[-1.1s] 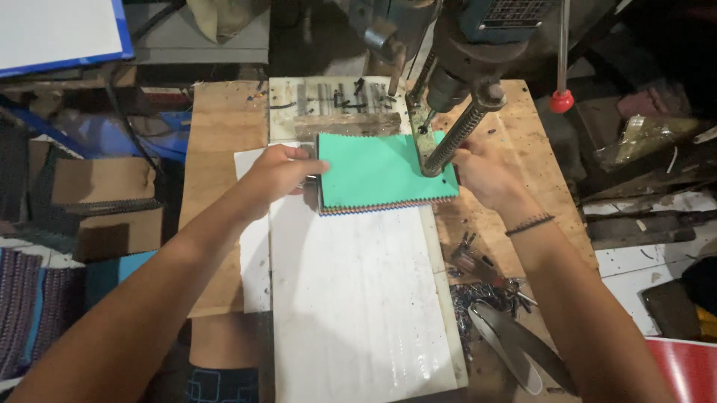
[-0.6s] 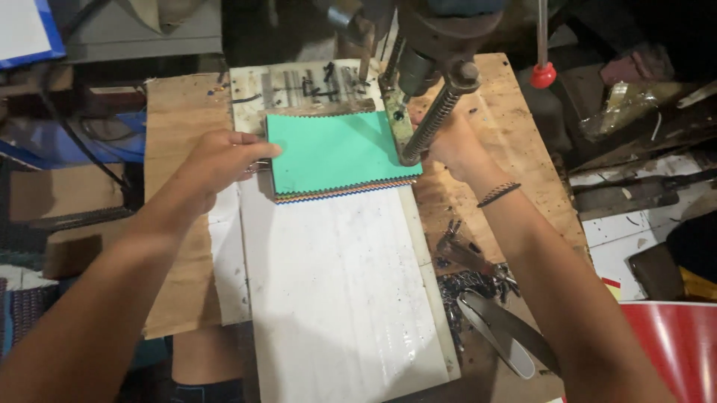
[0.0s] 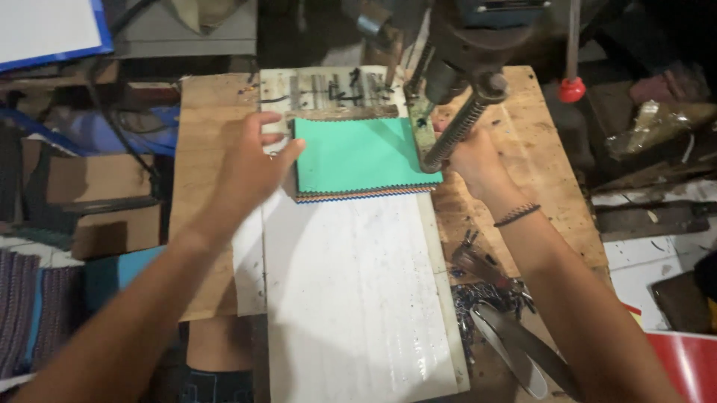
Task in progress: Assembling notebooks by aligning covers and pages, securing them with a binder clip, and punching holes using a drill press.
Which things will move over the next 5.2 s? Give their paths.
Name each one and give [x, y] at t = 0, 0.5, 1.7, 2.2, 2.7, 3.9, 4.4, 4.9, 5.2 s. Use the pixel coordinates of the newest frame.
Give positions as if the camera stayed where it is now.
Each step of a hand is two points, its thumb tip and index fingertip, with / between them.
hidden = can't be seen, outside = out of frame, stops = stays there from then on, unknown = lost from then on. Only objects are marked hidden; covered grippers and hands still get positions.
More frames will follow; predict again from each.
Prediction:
drill press feed handle with red knobs: [572, 45] [572, 45] [572, 45] [572, 45] outside hidden outside outside outside
left hand: [304, 148]/[279, 124] [312, 204]/[312, 184] [351, 204]/[331, 143] [353, 202]/[332, 139] [352, 200]/[333, 137] [346, 200]/[330, 140] stops
right hand: [430, 139]/[432, 131] [430, 197]/[447, 171] [431, 194]/[445, 175] [529, 167]/[529, 143] outside unknown

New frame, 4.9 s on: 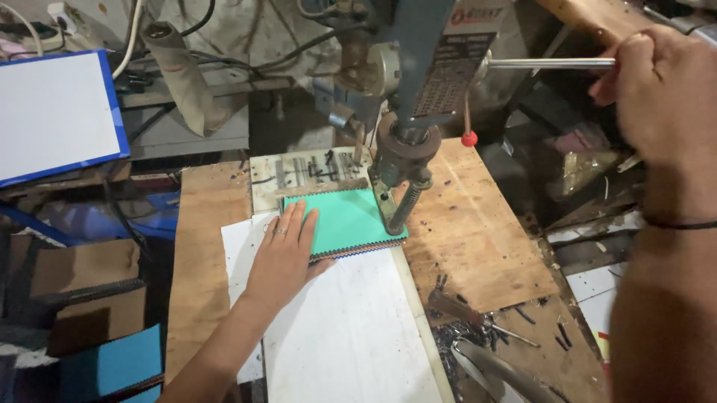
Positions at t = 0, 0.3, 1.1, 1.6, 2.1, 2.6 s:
drill press feed handle with red knobs: [510, 64] [512, 58] [490, 62] [474, 62] [487, 67] [496, 69]
right hand: [636, 43]/[602, 75] [587, 53]/[592, 102] [530, 57]/[543, 92] [577, 81]/[602, 112] [528, 63]/[565, 105] [524, 66]/[556, 111]

